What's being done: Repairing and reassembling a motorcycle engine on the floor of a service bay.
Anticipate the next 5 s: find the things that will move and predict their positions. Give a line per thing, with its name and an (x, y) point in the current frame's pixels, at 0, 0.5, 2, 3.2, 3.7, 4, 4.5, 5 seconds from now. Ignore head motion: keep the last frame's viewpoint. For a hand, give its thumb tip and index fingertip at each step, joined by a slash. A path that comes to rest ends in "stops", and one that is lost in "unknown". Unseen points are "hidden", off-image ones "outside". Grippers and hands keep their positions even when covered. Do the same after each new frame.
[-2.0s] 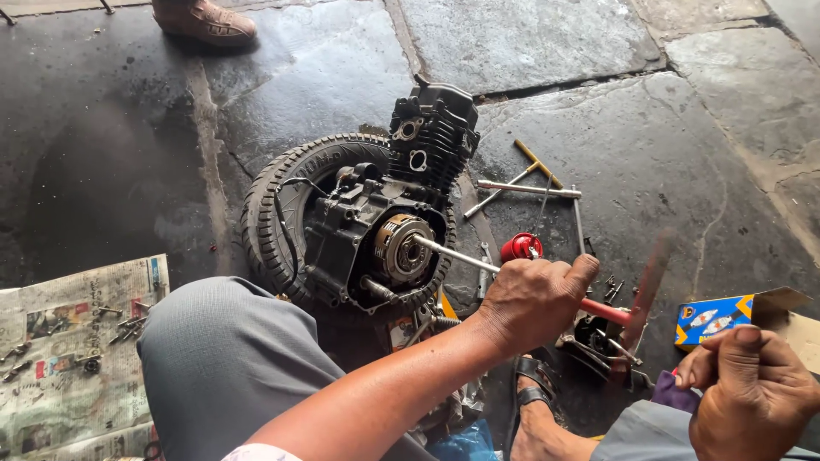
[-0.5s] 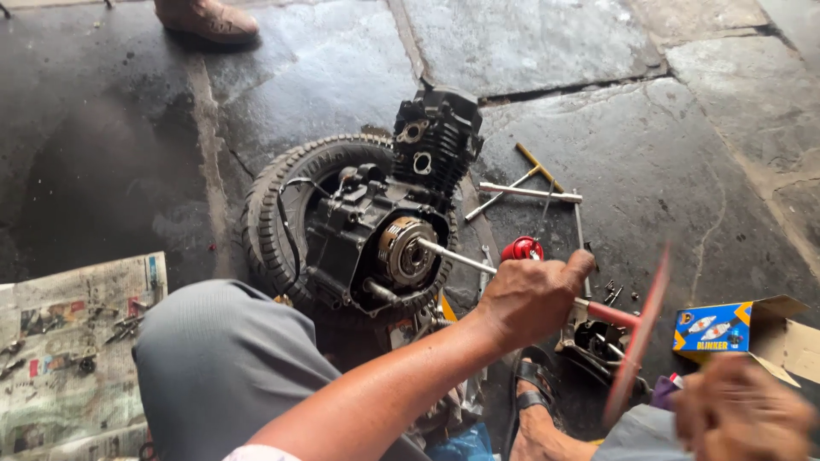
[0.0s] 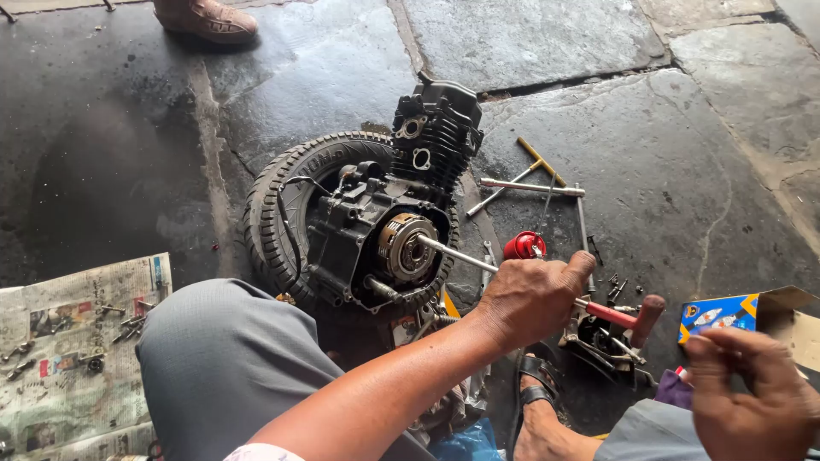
red-handled T socket wrench: (564, 295) (567, 297) (571, 306) (562, 301) (551, 300) (548, 304) (549, 302) (558, 305)
left hand: (574, 284)/(578, 265) (567, 283)/(571, 268) (567, 286)/(577, 269) (575, 290)/(577, 274) (571, 296)/(572, 278) (569, 298)/(572, 285) (576, 293)/(567, 283) (580, 302)/(560, 283)
right hand: (696, 336)/(711, 337) (654, 319)/(631, 326) (655, 353)/(643, 326) (716, 332)/(708, 355) (663, 333)/(678, 328) (658, 342)/(660, 332) (757, 360)/(724, 399) (666, 344)/(677, 316)

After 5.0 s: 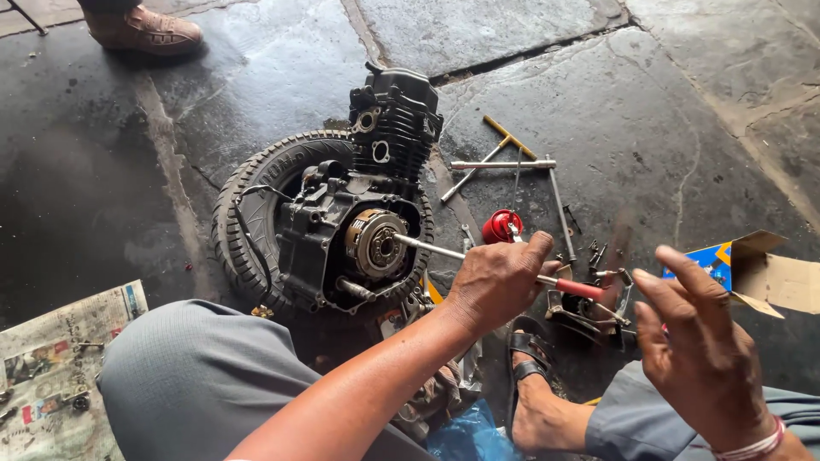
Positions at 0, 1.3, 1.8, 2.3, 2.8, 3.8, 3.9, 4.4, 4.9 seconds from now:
red-handled T socket wrench: (536, 277) (543, 271) (528, 280) (540, 268) (534, 283) (530, 270) (530, 284) (526, 296) (528, 300)
left hand: (558, 271)/(536, 254) (349, 285)/(405, 215) (354, 286)/(405, 221) (353, 285)/(406, 221) (347, 283)/(404, 214) (352, 295)/(404, 224) (355, 294)/(403, 224) stops
right hand: (642, 304)/(649, 276) (579, 279)/(557, 262) (554, 303)/(562, 291) (572, 294)/(571, 280) (566, 311)/(558, 283) (565, 296)/(549, 268) (551, 303)/(554, 278) (549, 304)/(562, 297) (553, 305)/(566, 304)

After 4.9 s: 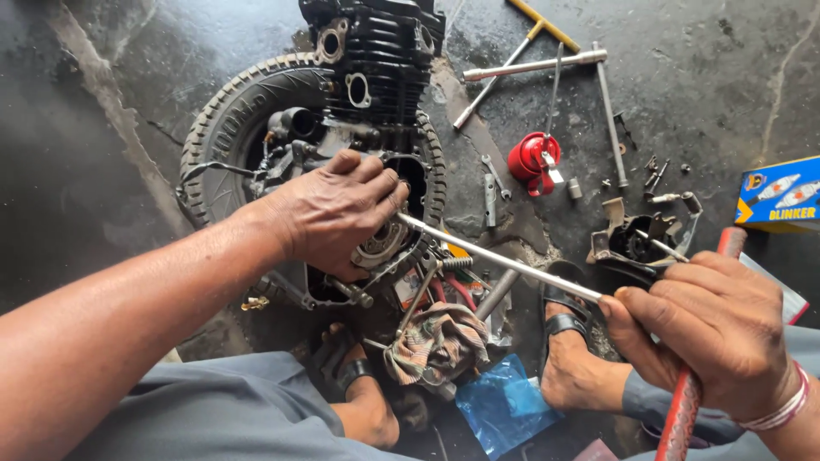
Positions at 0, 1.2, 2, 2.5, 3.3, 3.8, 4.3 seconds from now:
red-handled T socket wrench: (570, 287) (566, 297) (555, 289) (561, 299) (567, 297) (559, 312) (544, 319)
right hand: (606, 295)/(627, 298) (618, 333)/(616, 305) (611, 313)/(583, 296) (600, 313)/(612, 311) (607, 312)/(620, 309) (617, 348)/(599, 321) (613, 361)/(580, 324)

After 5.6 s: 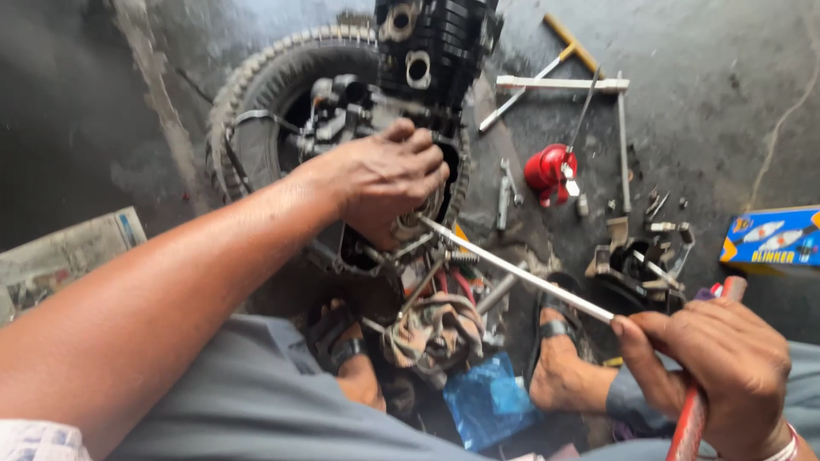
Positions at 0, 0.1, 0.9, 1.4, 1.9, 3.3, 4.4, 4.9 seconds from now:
red-handled T socket wrench: (583, 305) (584, 312) (596, 313) (584, 323) (579, 311) (586, 299) (591, 295) (596, 303)
right hand: (624, 323)/(641, 330) (624, 323)/(641, 328) (630, 350)/(643, 325) (614, 359)/(622, 326) (642, 346)/(615, 312) (622, 348)/(627, 321) (653, 326)/(625, 291) (625, 317)/(645, 318)

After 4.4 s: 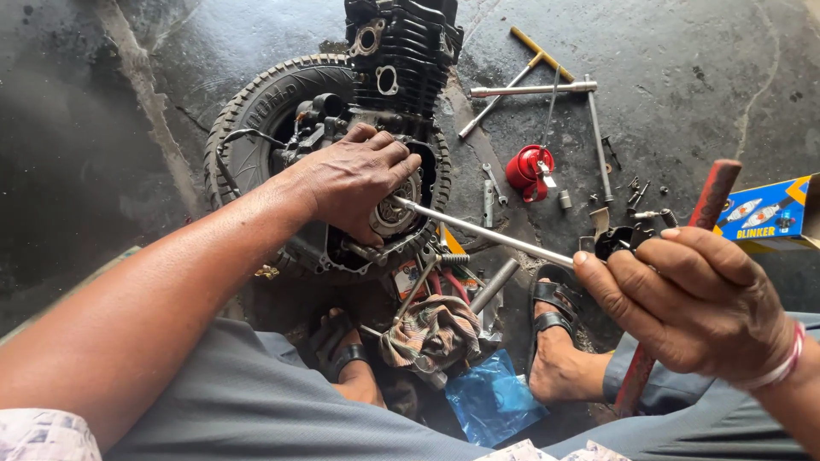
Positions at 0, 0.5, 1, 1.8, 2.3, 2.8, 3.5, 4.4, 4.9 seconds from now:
left hand: (366, 243)/(414, 152) (373, 242)/(412, 159) (373, 247)/(413, 162) (368, 247)/(410, 160) (365, 247)/(411, 161) (364, 248)/(413, 161) (369, 251)/(413, 169) stops
right hand: (618, 281)/(586, 250) (589, 274)/(606, 271) (590, 280)/(607, 281) (594, 289)/(603, 258) (589, 281)/(593, 253) (602, 279)/(590, 249) (587, 257)/(601, 259) (598, 257)/(610, 259) (612, 280)/(620, 255)

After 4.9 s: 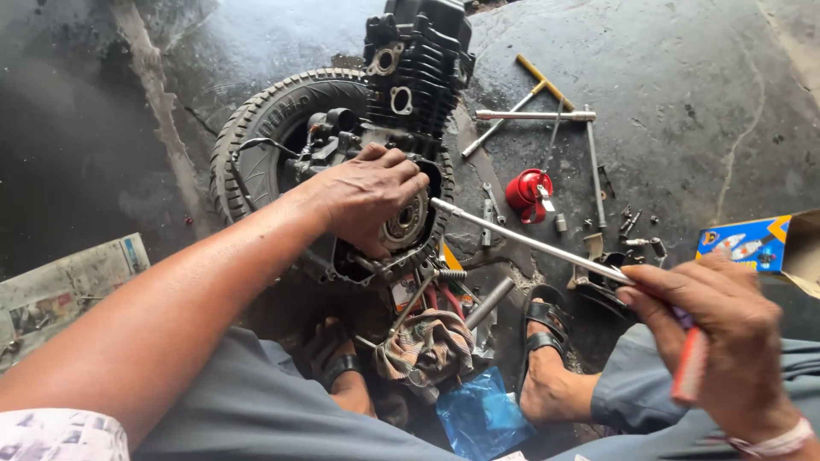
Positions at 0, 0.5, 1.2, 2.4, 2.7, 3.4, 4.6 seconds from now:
red-handled T socket wrench: (583, 262) (572, 262) (560, 263) (566, 263) (567, 260) (559, 261) (558, 240)
right hand: (623, 294)/(633, 270) (600, 290)/(610, 264) (595, 275)/(607, 279) (589, 290)/(605, 266) (590, 285)/(605, 260) (591, 290)/(586, 265) (585, 267)/(601, 255)

